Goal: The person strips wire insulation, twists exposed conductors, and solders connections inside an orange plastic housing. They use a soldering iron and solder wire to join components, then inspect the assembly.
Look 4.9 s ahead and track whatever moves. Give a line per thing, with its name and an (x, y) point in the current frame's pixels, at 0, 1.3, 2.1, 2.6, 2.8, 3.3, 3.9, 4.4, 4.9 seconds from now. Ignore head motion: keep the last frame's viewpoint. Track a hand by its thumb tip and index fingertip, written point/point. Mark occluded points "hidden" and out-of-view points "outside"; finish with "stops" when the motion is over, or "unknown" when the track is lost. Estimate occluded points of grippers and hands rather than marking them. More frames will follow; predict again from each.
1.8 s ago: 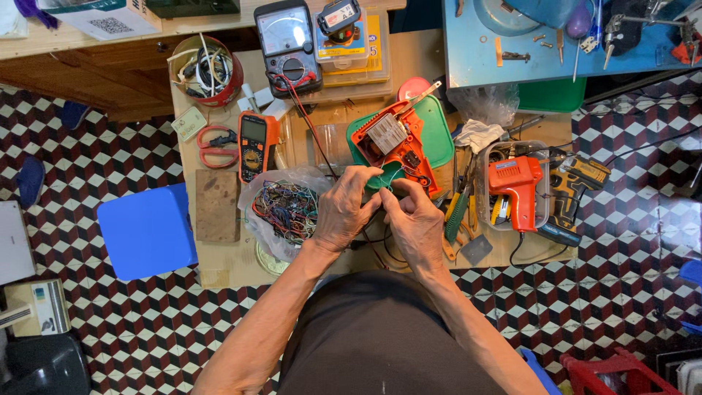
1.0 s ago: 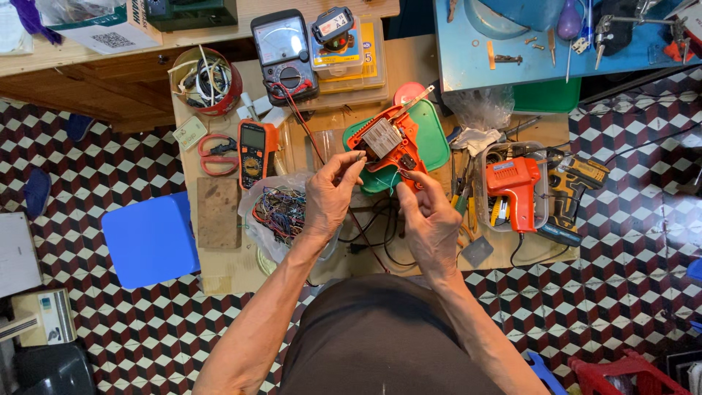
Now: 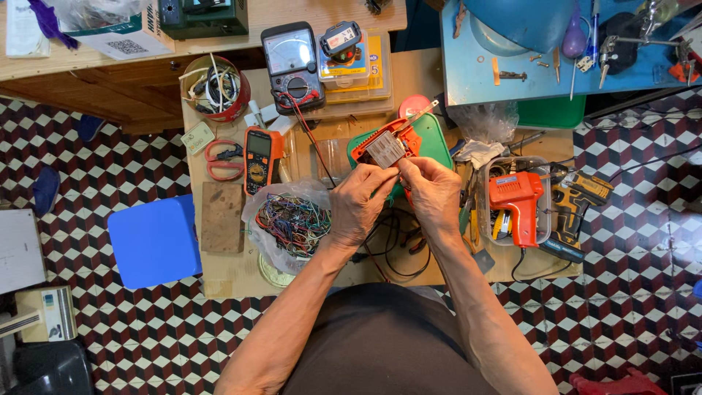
left hand: (395, 180)/(393, 169) (378, 181)/(369, 175) (384, 181)/(379, 172) (388, 177)/(380, 178) (392, 175)/(381, 179) (388, 176)/(376, 182) (389, 176)/(376, 182) (390, 178)/(379, 182) (379, 175)/(371, 175)
right hand: (404, 160)/(399, 164) (408, 157)/(407, 160) (406, 164)/(406, 166) (409, 159)/(410, 161) (409, 153)/(410, 157) (408, 158)/(412, 158) (417, 153)/(412, 158) (416, 164)/(419, 160) (417, 150)/(416, 154)

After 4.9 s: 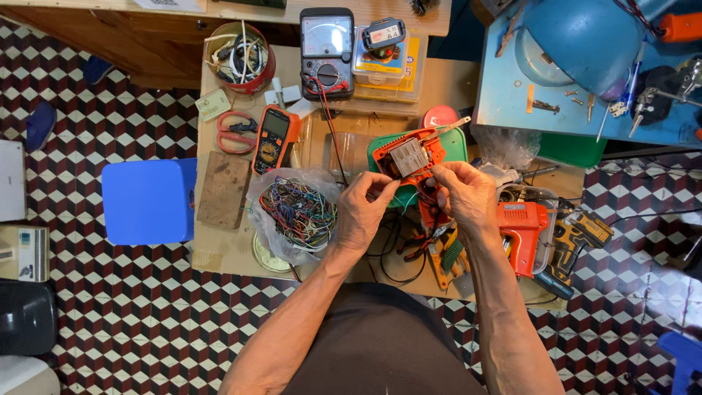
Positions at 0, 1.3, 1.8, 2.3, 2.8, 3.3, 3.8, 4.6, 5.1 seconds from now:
open orange soldering gun housing: (418, 162) (429, 168) (423, 166) (412, 167) (417, 167) (415, 167) (416, 167) (434, 161) (434, 162)
left hand: (397, 185)/(388, 184) (422, 181)/(411, 151) (410, 185)/(390, 133) (380, 206)/(356, 164) (377, 199)/(358, 164) (396, 192)/(373, 149) (394, 183)/(384, 156) (437, 173)/(432, 168) (436, 174)/(429, 168)

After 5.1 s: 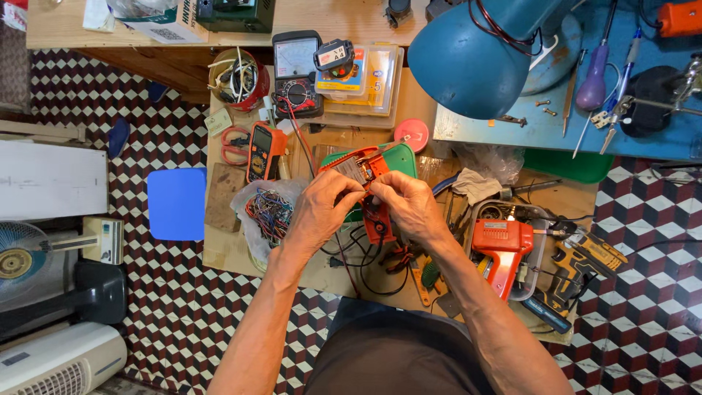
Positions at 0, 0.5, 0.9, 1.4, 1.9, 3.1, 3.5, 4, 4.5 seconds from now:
open orange soldering gun housing: (367, 182) (355, 183) (355, 184) (352, 185) (353, 186) (353, 176) (350, 179) (347, 183) (346, 184)
left hand: (360, 196)/(355, 189) (354, 197)/(345, 194) (351, 195)/(340, 196) (352, 196)/(340, 197) (353, 196)/(341, 197) (352, 189)/(343, 188) (346, 192)/(340, 177) (332, 195)/(323, 162) (343, 199)/(329, 160)
right hand: (374, 187)/(371, 192) (403, 179)/(396, 181) (404, 210)/(400, 208) (392, 215)/(388, 213) (382, 212)/(378, 212) (360, 185)/(357, 186) (367, 182)/(364, 185) (379, 170)/(378, 173) (382, 169)/(381, 173)

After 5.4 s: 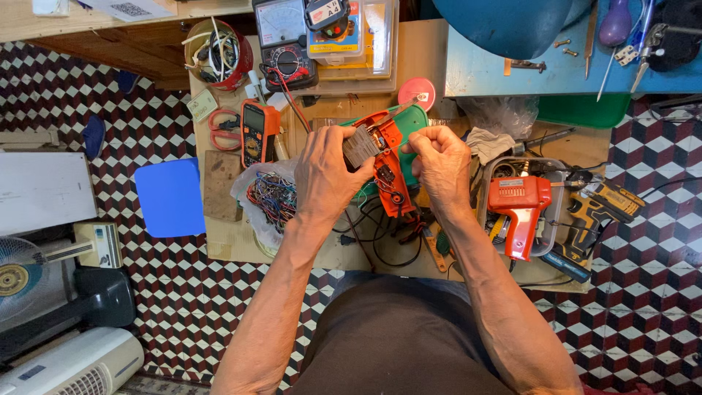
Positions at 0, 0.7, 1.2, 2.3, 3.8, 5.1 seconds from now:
right hand: (414, 135)/(413, 139) (416, 131)/(414, 132) (412, 133)/(408, 129) (399, 136)/(397, 116) (399, 139)/(393, 127) (401, 162)/(397, 142)

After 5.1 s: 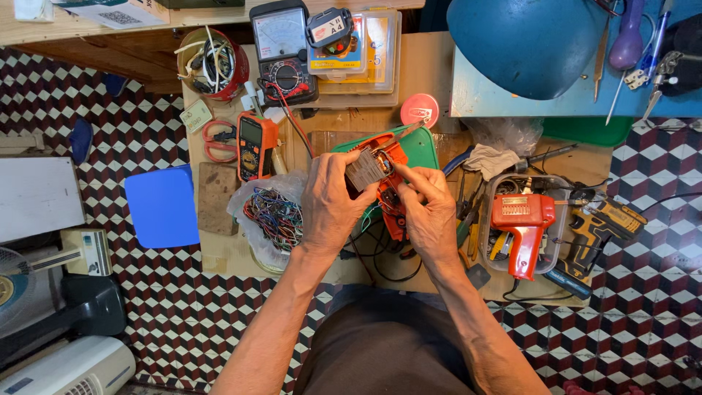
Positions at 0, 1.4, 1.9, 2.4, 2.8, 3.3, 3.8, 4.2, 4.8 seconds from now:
thin green wire: (370, 212) (370, 212) (365, 212) (353, 202) (351, 196) (362, 191) (366, 192) (367, 193) (354, 200)
left hand: (374, 182)/(355, 157) (332, 223)/(331, 213) (349, 222)/(365, 219) (348, 220)/(354, 211) (346, 209)/(344, 201) (354, 203)/(351, 181) (361, 200)/(368, 178) (362, 203)/(369, 182) (356, 222)/(346, 200)
right hand: (401, 187)/(397, 165) (408, 197)/(403, 174) (382, 224)/(380, 212) (381, 223)/(374, 206) (378, 219)/(375, 204) (378, 221)/(372, 206) (400, 224)/(394, 206) (390, 231)/(390, 216) (399, 210)/(405, 205)

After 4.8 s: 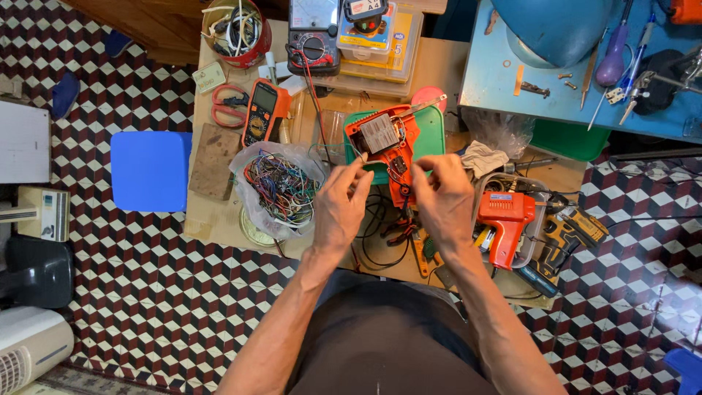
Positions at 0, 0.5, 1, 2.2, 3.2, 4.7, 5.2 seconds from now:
left hand: (371, 176)/(364, 156) (383, 175)/(384, 170) (382, 175)/(390, 176) (395, 173)/(400, 182) (395, 172)/(398, 178) stops
right hand: (415, 165)/(420, 162) (393, 184)/(404, 175) (396, 185)/(405, 182) (419, 192)/(421, 186) (405, 185)/(409, 185) (421, 182)/(423, 179) (406, 181)/(418, 176)

